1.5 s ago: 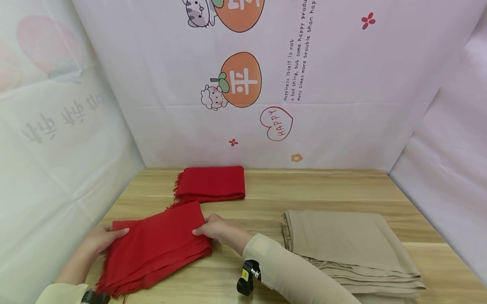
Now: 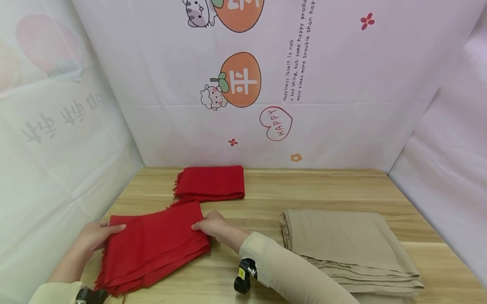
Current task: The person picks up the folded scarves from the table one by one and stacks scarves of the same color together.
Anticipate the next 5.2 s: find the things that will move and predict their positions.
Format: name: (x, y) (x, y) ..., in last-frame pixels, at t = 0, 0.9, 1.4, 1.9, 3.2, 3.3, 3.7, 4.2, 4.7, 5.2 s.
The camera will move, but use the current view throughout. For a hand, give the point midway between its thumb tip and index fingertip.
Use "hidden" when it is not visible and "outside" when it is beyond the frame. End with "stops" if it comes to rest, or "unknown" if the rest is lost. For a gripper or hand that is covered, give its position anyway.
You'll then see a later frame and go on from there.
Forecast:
red folded fringed scarf: (154, 246) (157, 241) (164, 238) (175, 235) (198, 239) (199, 240) (203, 244) (204, 248) stops
left hand: (129, 229) (132, 222) (141, 216) (151, 213) (179, 211) (180, 212) (183, 217) (182, 221) stops
right hand: (200, 229) (200, 223) (206, 221) (217, 222) (238, 232) (239, 235) (242, 241) (244, 243) (245, 247) (245, 250)

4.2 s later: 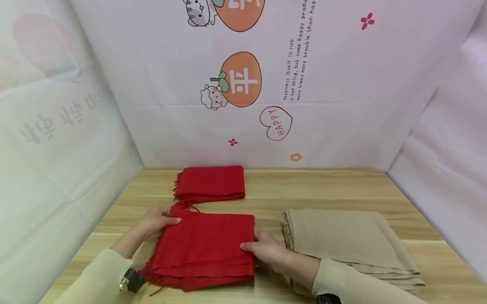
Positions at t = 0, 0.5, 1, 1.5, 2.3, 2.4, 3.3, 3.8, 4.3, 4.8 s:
left hand: (183, 222) (184, 222) (183, 222) (181, 222) (179, 219) (177, 218) (169, 203) (173, 190) (178, 184) (183, 182)
right hand: (246, 243) (247, 247) (247, 250) (249, 248) (255, 246) (256, 245) (260, 213) (250, 191) (248, 179) (247, 178)

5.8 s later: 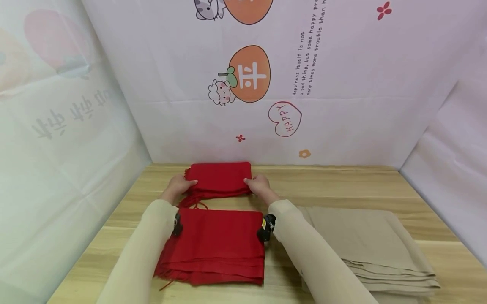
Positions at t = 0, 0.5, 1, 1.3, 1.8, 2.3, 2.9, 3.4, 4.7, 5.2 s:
left hand: (197, 184) (201, 179) (202, 178) (202, 178) (201, 177) (200, 177) (200, 174) (198, 171) (193, 173) (191, 174)
right hand: (252, 182) (252, 183) (251, 180) (250, 179) (250, 179) (249, 178) (246, 175) (245, 171) (245, 171) (245, 176)

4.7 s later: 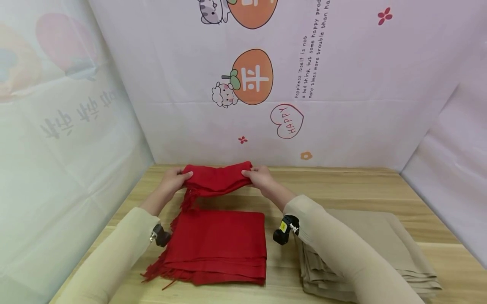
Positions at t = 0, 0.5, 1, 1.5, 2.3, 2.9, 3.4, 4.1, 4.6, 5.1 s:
red folded fringed scarf: (218, 179) (217, 181) (216, 184) (215, 192) (216, 205) (214, 215) (216, 225) (217, 229) stops
left hand: (196, 174) (194, 174) (192, 177) (190, 186) (189, 197) (187, 206) (188, 215) (188, 222) (187, 226) (186, 233)
right hand: (248, 172) (248, 177) (247, 181) (248, 188) (249, 204) (249, 215) (250, 225) (252, 233) (256, 235) (256, 241)

